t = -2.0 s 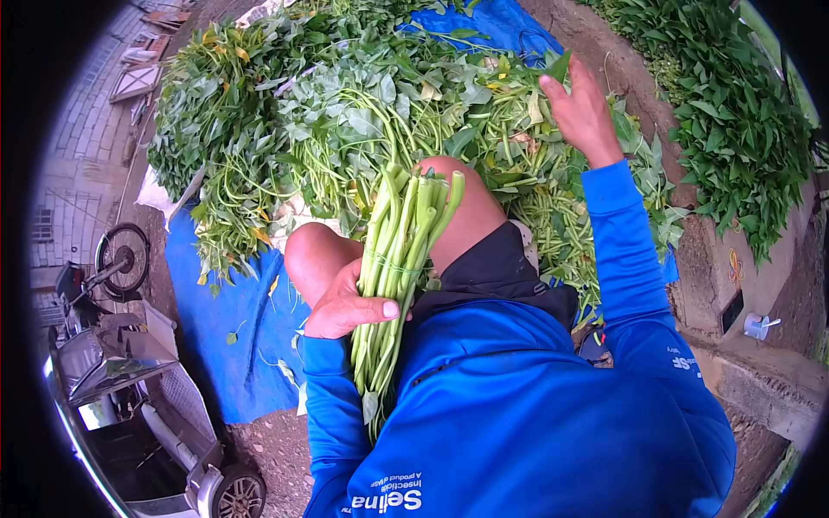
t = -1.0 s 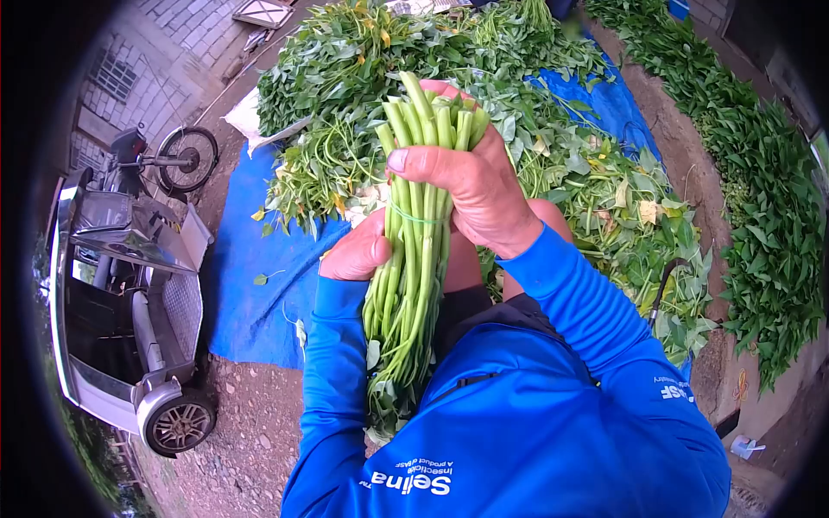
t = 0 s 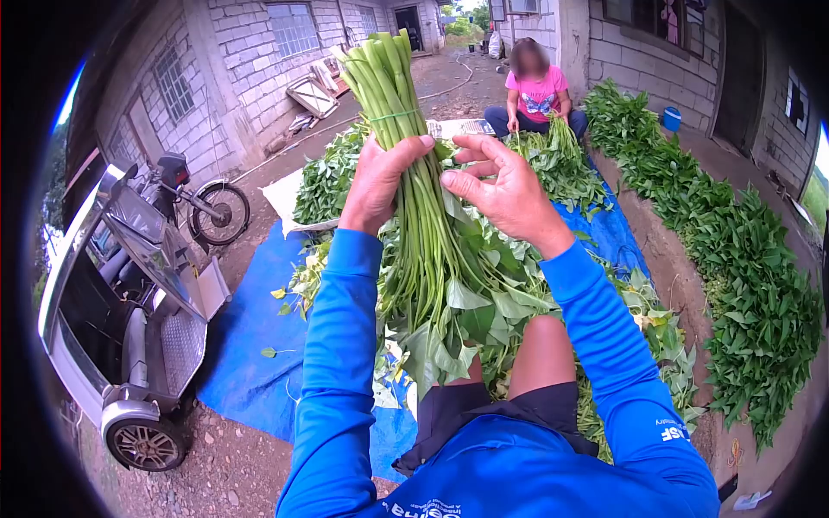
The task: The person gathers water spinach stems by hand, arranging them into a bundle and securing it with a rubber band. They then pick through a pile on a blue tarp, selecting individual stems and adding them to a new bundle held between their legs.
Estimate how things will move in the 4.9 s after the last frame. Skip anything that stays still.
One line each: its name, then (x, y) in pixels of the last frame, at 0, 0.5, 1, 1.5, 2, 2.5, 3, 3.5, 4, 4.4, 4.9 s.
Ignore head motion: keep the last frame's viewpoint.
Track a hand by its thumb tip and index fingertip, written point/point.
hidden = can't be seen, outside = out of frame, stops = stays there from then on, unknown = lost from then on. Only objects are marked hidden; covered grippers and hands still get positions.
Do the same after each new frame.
tied water spinach bundle: (421, 207) (431, 207) (488, 174) (451, 185) (479, 183) (467, 183) (469, 188) (473, 192) (486, 208) (553, 223) (622, 216)
left hand: (425, 140)/(421, 132) (413, 157)/(428, 126) (500, 82)/(487, 85) (466, 113)/(466, 110) (477, 111)/(496, 110) (421, 116)/(473, 111) (400, 125)/(470, 111) (422, 125)/(474, 109) (473, 162)/(483, 132) (574, 156)/(558, 143) (660, 145)/(639, 144)
right hand: (447, 183)/(459, 146) (434, 227)/(466, 165) (473, 196)/(516, 130) (542, 162)/(560, 123) (492, 208)/(500, 207) (492, 222)/(490, 212) (486, 236)/(487, 221) (484, 241)/(482, 239) (522, 247)/(530, 228) (521, 265)/(576, 181) (586, 282)/(622, 214)

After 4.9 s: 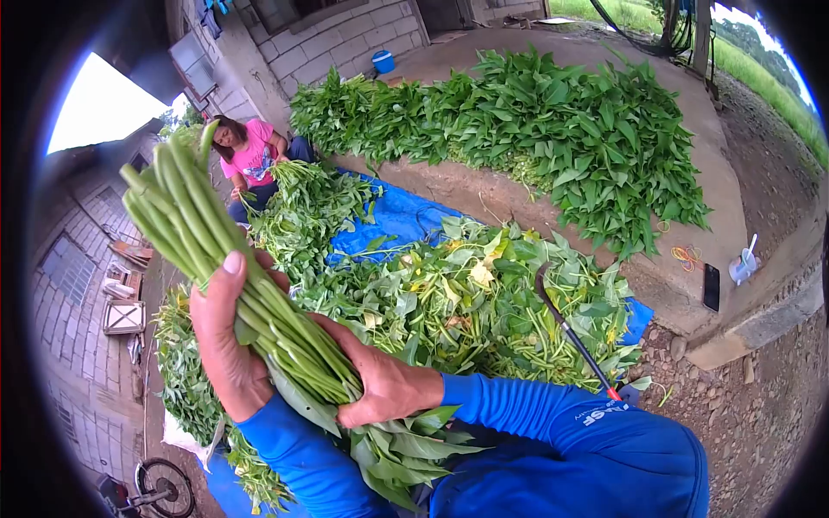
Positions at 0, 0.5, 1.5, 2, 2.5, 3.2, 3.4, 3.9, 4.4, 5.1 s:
tied water spinach bundle: (295, 347) (424, 68) hidden hidden hidden hidden hidden hidden hidden hidden
loose bunch of water spinach stems: hidden hidden hidden (359, 368) (324, 374) (269, 429) (264, 434) (282, 423) stops
left hand: (229, 253)/(241, 242) (317, 366)/(318, 362) (231, 416)/(235, 409) (251, 430)/(255, 428) (276, 411)/(285, 412) (258, 424)/(268, 414) (253, 430)/(262, 419) (268, 418)/(275, 410) stops
right hand: (345, 416)/(313, 309) (414, 57)/(423, 43) (391, 281)/(394, 273) (367, 389)/(372, 374) (335, 386)/(334, 374) (341, 438)/(337, 421) (348, 436)/(350, 433) (321, 427)/(324, 428) (331, 423)/(332, 419) (348, 468)/(334, 466)

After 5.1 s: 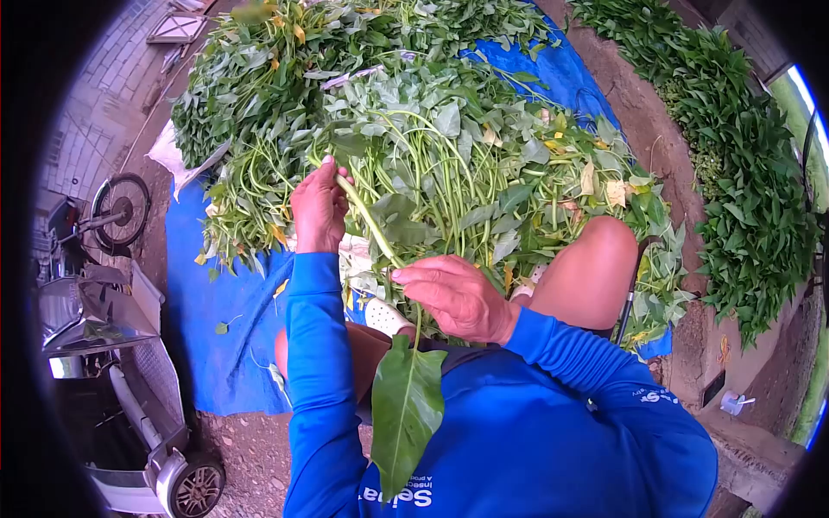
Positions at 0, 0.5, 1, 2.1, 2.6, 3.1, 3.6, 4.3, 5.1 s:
loose bunch of water spinach stems: (345, 185) (329, 173) (352, 171) (297, 172) (268, 186) (267, 196) (284, 187) (366, 192) (274, 199)
water spinach stem with yellow leaf: hidden hidden hidden (452, 147) (423, 109) (476, 64) (483, 57) (375, 195) hidden
left hand: (322, 156)/(331, 165) (308, 152)/(328, 147) (327, 143)/(351, 136) (293, 161)/(310, 164) (271, 175)/(284, 198) (265, 177)/(278, 196) (293, 181)/(302, 204) (371, 179)/(389, 191) (261, 169)/(275, 185)
right hand: (418, 300)/(409, 290) (410, 288)/(397, 265) (407, 249)/(408, 237) (468, 170)/(470, 167) (442, 124)/(443, 124) (496, 66)/(484, 67) (518, 112)/(505, 88) (405, 236)/(392, 207) (512, 205)/(511, 184)

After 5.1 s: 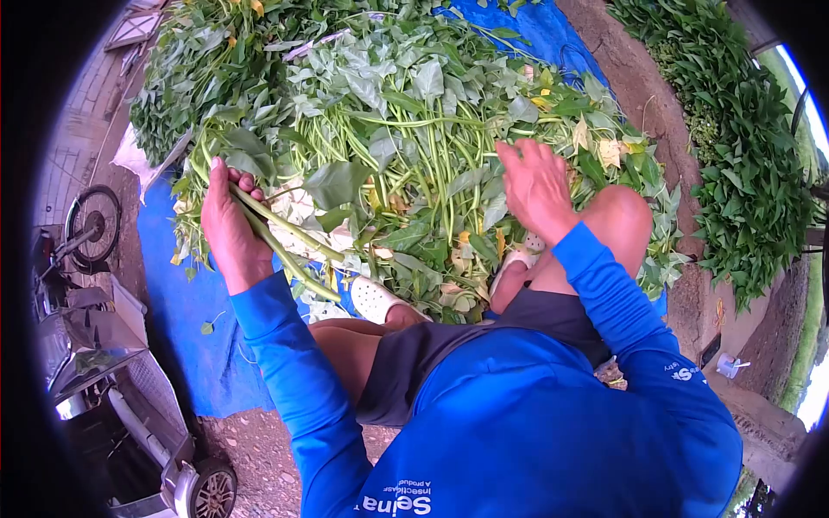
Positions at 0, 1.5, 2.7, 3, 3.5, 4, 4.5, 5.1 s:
loose bunch of water spinach stems: (233, 192) (244, 170) (245, 186) (232, 191) (258, 180) (329, 170) (270, 184) (274, 191)
water spinach stem: hidden hidden (409, 150) (412, 138) (424, 94) (348, 175) hidden hidden
water spinach stem: hidden hidden hidden hidden hidden hidden (431, 156) (413, 132)
left hand: (214, 160)/(232, 176) (257, 160)/(280, 180) (250, 158)/(265, 177) (240, 164)/(256, 184) (268, 159)/(281, 177) (322, 160)/(357, 165) (282, 159)/(284, 169) (283, 166)/(285, 176)
right hand: (508, 170)/(507, 147) (452, 111)/(444, 99) (405, 177)/(420, 169) (411, 159)/(424, 151) (431, 124)/(432, 115) (368, 203)/(359, 190) (428, 190)/(432, 180) (433, 158)/(429, 150)

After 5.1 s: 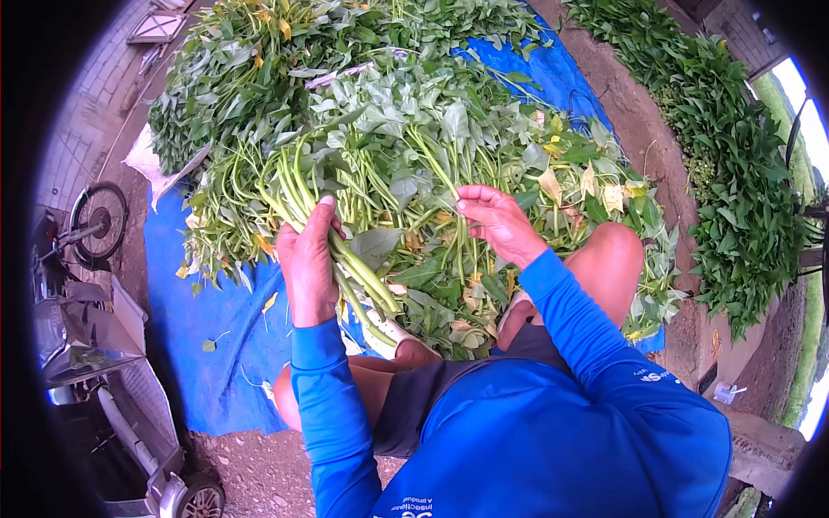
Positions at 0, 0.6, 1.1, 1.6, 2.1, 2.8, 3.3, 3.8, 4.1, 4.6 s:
loose bunch of water spinach stems: (315, 223) (383, 224) (308, 223) (312, 215) (305, 217) (302, 219) (320, 224) (363, 208) (394, 213) (388, 220)
long water spinach stem: hidden hidden (458, 205) (442, 199) (432, 200) (481, 170) (481, 188) (464, 175) (429, 223) hidden
left hand: (326, 200)/(326, 209) (395, 209)/(400, 210) (322, 196)/(318, 192) (330, 191)/(326, 190) (321, 195)/(318, 195) (315, 197)/(314, 193) (337, 202)/(334, 196) (397, 212)/(389, 205) (435, 227)/(430, 209) (411, 213)/(401, 204)
right hand: (461, 204)/(456, 195) (429, 247)/(420, 231) (459, 217)/(463, 213) (450, 174)/(449, 171) (424, 195)/(436, 197) (462, 151)/(464, 149) (475, 164)/(464, 153) (460, 169)/(451, 150) (426, 199)/(415, 188) (474, 283)/(468, 281)

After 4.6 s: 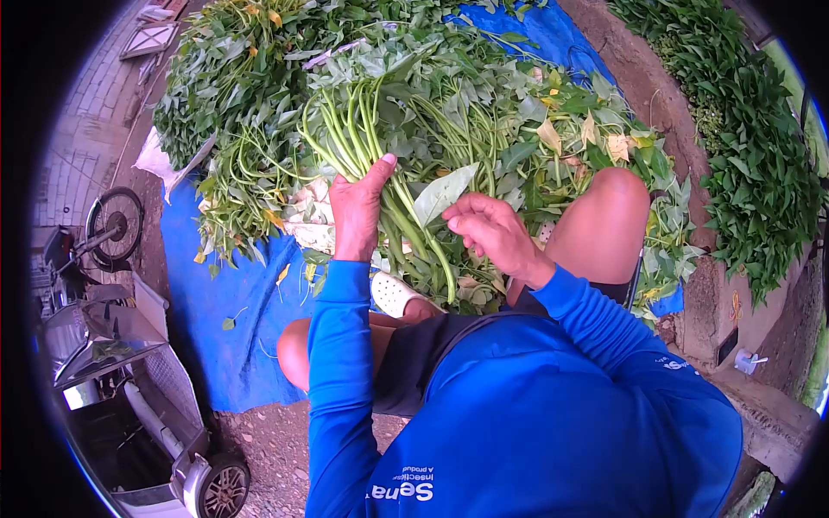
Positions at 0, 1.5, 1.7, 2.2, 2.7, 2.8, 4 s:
loose bunch of water spinach stems: (369, 168) (437, 202) (454, 174) (412, 193) (368, 198) (370, 193) (388, 214)
left hand: (390, 159)/(382, 153) (460, 241)/(464, 202) (425, 190)/(419, 150) (430, 182)/(427, 191) (376, 190)/(387, 208) (380, 189)/(391, 207) (414, 215)/(414, 216)
right hand: (452, 219)/(452, 222) (485, 163)/(432, 140) (489, 149)/(476, 140) (420, 128)/(382, 104) (475, 170)/(479, 171) (469, 172)/(475, 173) (420, 242)/(419, 238)

